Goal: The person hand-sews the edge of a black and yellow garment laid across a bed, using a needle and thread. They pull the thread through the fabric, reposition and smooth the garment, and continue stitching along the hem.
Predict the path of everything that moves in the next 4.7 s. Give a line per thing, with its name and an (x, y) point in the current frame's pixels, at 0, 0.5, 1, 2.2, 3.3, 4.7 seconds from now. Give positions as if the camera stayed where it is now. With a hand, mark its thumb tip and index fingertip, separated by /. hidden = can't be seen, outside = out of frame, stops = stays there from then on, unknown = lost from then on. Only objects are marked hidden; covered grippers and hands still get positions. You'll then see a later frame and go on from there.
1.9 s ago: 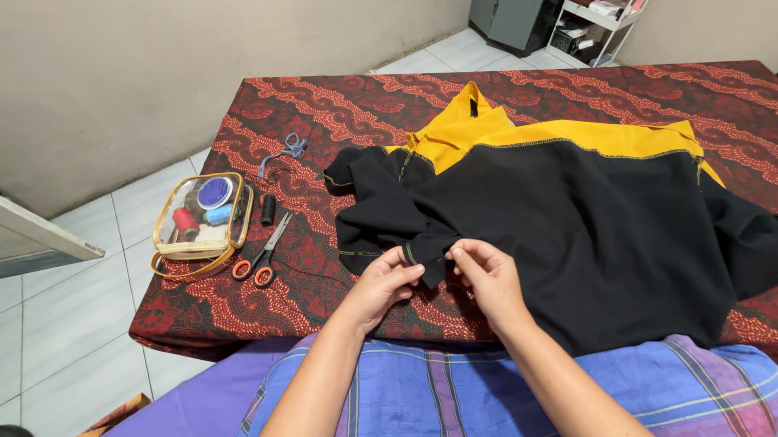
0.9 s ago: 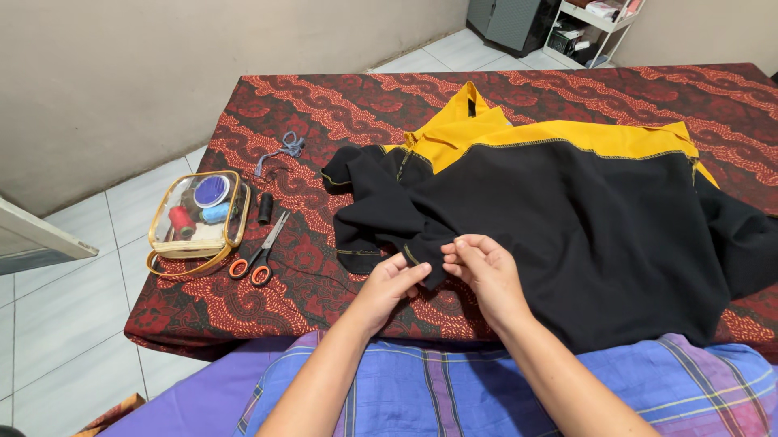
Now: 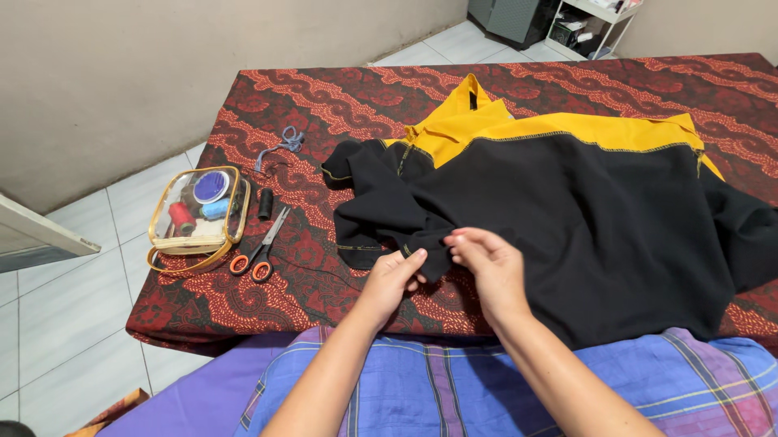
sewing needle with black thread: (455, 238) hidden hidden (423, 244) (609, 183) hidden
left hand: (418, 251)/(427, 266) (397, 244)/(409, 258) (393, 241)/(405, 251) (394, 241)/(408, 252) (390, 241)/(403, 250) (363, 232)/(363, 236)
right hand: (467, 237)/(462, 230) (685, 198)/(689, 193) unknown

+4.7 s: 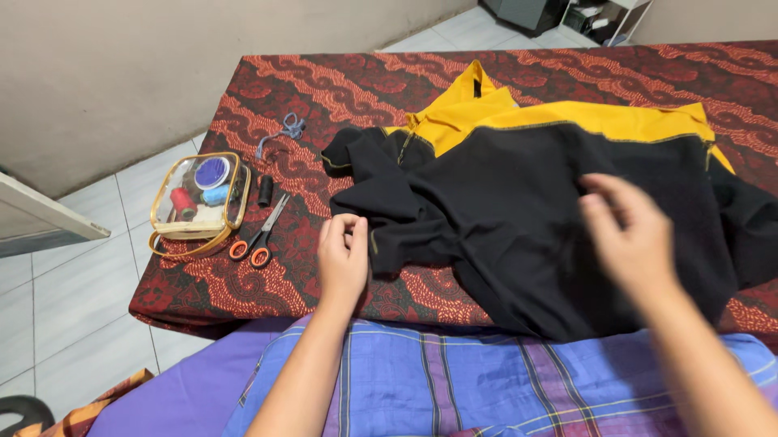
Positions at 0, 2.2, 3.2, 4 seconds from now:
sewing needle with black thread: hidden hidden (398, 223) (368, 223)
right hand: (589, 202)/(589, 183) (575, 228)/(577, 214) (512, 249)/(517, 228) (436, 267)/(429, 262)

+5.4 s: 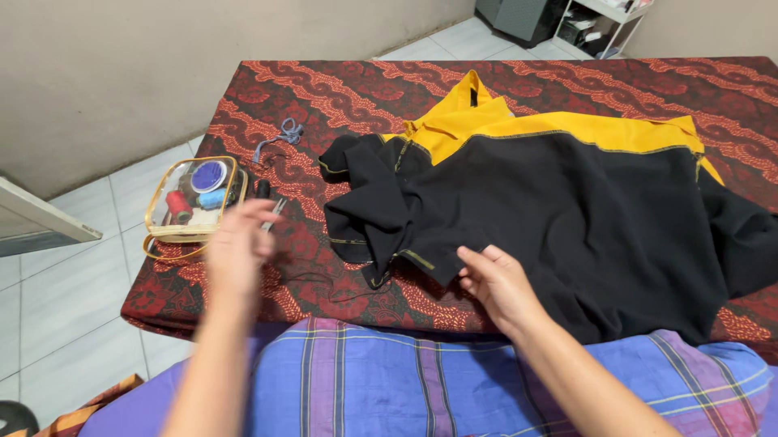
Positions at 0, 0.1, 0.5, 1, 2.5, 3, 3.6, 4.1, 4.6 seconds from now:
sewing needle with black thread: (277, 206) (229, 194) (430, 248) (418, 242) (426, 255) (427, 259) stops
left hand: (261, 216)/(278, 204) (222, 210)/(239, 197) (426, 252)/(420, 252) (407, 240)/(413, 245) (410, 264)/(416, 254) (411, 269)/(417, 256) stops
right hand: (463, 251)/(477, 263) (460, 247)/(477, 259) (440, 274)/(437, 276) (443, 269)/(448, 278) (442, 257)/(450, 264) (440, 261)/(436, 261) (439, 262)/(435, 261) (436, 261)/(431, 260) (431, 266)/(432, 262)

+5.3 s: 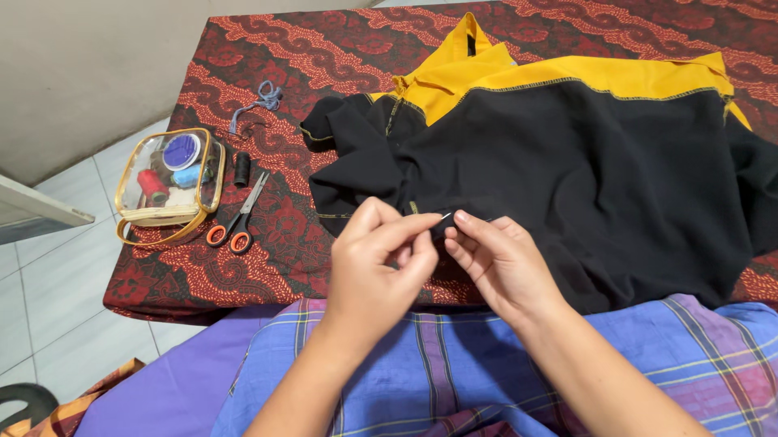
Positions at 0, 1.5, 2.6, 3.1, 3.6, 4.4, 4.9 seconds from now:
sewing needle with black thread: (445, 215) (443, 218) (440, 225) (442, 227) (445, 230) stops
left hand: (424, 237)/(432, 217) (435, 242)/(435, 218) (437, 246)/(435, 226) (432, 247)/(434, 225) stops
right hand: (469, 215)/(465, 225) (470, 221)/(459, 223) (460, 230)/(455, 228) (461, 229)/(463, 235) (466, 224)/(463, 238) stops

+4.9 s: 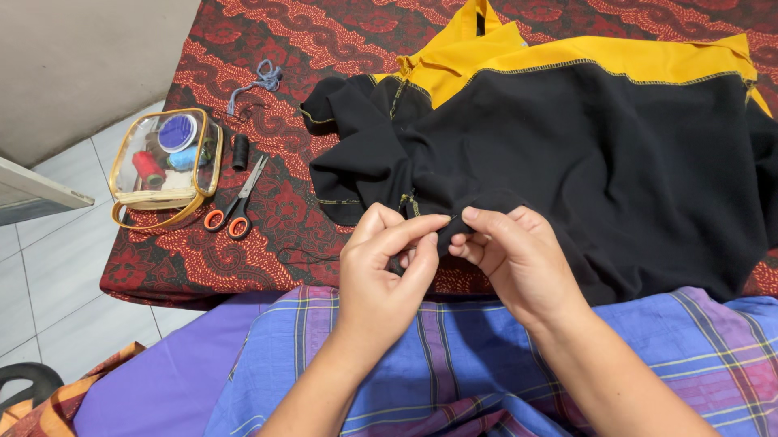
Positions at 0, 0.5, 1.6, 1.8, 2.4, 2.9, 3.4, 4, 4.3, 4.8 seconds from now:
left hand: (433, 240)/(442, 217) (433, 227)/(442, 211) (428, 229)/(437, 221) (429, 229)/(438, 221) (430, 221)/(436, 212) (428, 222)/(432, 212) (434, 225)/(437, 211) stops
right hand: (477, 212)/(465, 225) (475, 206)/(464, 215) (458, 211)/(451, 223) (458, 211)/(451, 223) (460, 204)/(460, 211) (457, 209)/(456, 214) (465, 208)/(462, 212) (465, 208)/(460, 213) (461, 211)/(455, 217) (461, 215)/(453, 217)

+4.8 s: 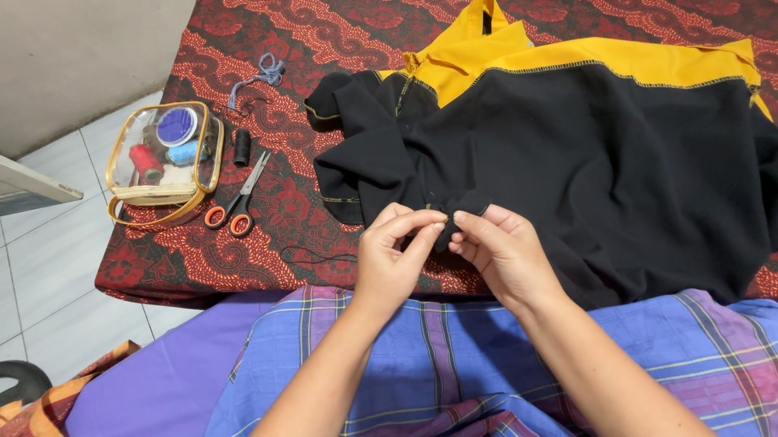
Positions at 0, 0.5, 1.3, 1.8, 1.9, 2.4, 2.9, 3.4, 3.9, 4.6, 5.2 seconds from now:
right hand: (464, 214)/(456, 217) (470, 211)/(460, 210) (456, 222)/(466, 235) (450, 225)/(458, 237) (451, 224)/(456, 231) (461, 214)/(455, 214) (469, 211)/(467, 221) (473, 211)/(473, 220) (475, 213)/(469, 221) (468, 217)/(464, 224) (469, 218)/(463, 222)

